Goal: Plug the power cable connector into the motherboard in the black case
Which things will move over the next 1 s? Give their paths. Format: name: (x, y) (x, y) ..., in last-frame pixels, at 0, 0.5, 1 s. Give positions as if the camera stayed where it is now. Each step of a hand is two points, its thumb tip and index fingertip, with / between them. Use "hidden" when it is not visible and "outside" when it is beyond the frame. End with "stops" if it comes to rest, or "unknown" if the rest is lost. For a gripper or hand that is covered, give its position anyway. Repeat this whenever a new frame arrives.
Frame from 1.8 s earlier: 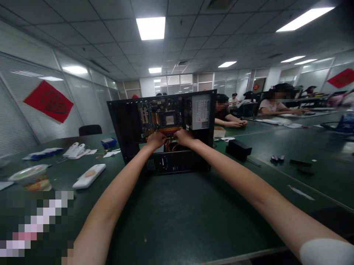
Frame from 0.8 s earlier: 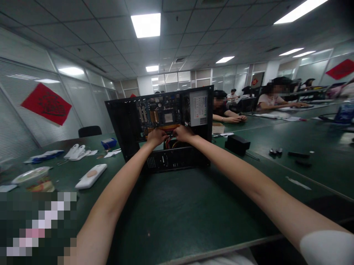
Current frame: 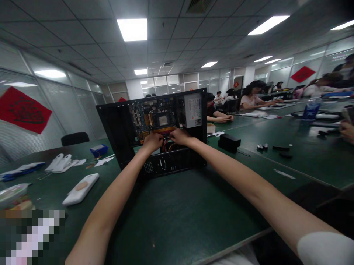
left hand: (161, 139)/(163, 139) (159, 153)/(154, 159) (150, 145)/(149, 155)
right hand: (171, 137)/(170, 139) (196, 151)/(196, 149) (199, 143)/(199, 146)

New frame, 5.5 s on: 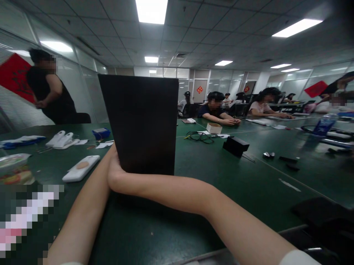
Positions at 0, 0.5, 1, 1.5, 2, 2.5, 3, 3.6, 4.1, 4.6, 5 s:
black computer case: hidden hidden (164, 126) (172, 126) (178, 122) (176, 122) (175, 123) (172, 122) stops
power cable connector with colored wires: hidden hidden hidden (178, 132) (178, 132) (178, 132) (178, 132) (178, 132) (178, 132) (166, 133) (180, 134)

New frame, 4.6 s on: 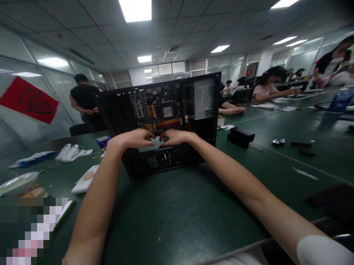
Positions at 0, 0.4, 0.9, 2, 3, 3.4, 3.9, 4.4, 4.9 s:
power cable connector with colored wires: (161, 137) (168, 141) (168, 135) (162, 134) (164, 133) (160, 139) (155, 134) (152, 132) (147, 133)
left hand: (155, 144)/(156, 140) (167, 149)/(169, 137) (169, 141)/(170, 128) (168, 142)/(177, 120) (166, 138)/(174, 119) (167, 142)/(178, 121) (164, 138)/(172, 119) (166, 136)/(171, 117) (170, 138)/(170, 115)
right hand: (161, 147)/(160, 143) (168, 131)/(169, 133) (166, 131)/(180, 137) (165, 129)/(178, 136) (166, 131)/(174, 136) (172, 140)/(173, 139) (168, 137)/(169, 137) (162, 133)/(167, 133) (164, 135)/(166, 136)

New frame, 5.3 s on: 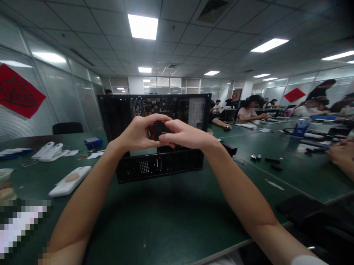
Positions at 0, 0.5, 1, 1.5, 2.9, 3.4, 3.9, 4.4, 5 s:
power cable connector with colored wires: (159, 130) (157, 135) (159, 135) (159, 136) (163, 121) (161, 113) (164, 134) (166, 136) (165, 137)
left hand: (167, 143)/(171, 121) (166, 149)/(175, 126) (166, 148)/(172, 122) (164, 149)/(171, 124) (163, 129)/(163, 116) (155, 123)/(157, 117) (159, 136)/(160, 136) (160, 139)/(160, 141) (159, 140)/(159, 141)
right hand: (159, 141)/(163, 141) (162, 146)/(164, 146) (162, 145)/(163, 144) (162, 146)/(165, 147) (162, 126)/(163, 130) (167, 119)/(161, 109) (172, 136)/(170, 135) (171, 142)/(170, 142) (171, 143)/(170, 142)

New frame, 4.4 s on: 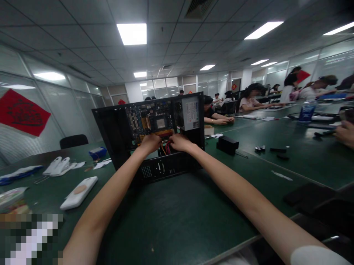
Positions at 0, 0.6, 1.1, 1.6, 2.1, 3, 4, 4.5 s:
right hand: (171, 144)/(170, 144) (171, 145)/(170, 144) (172, 143)/(171, 144) (165, 141)/(162, 142) (165, 142)/(164, 142) (165, 142)/(162, 139) (172, 141)/(170, 142) (172, 141)/(170, 141)

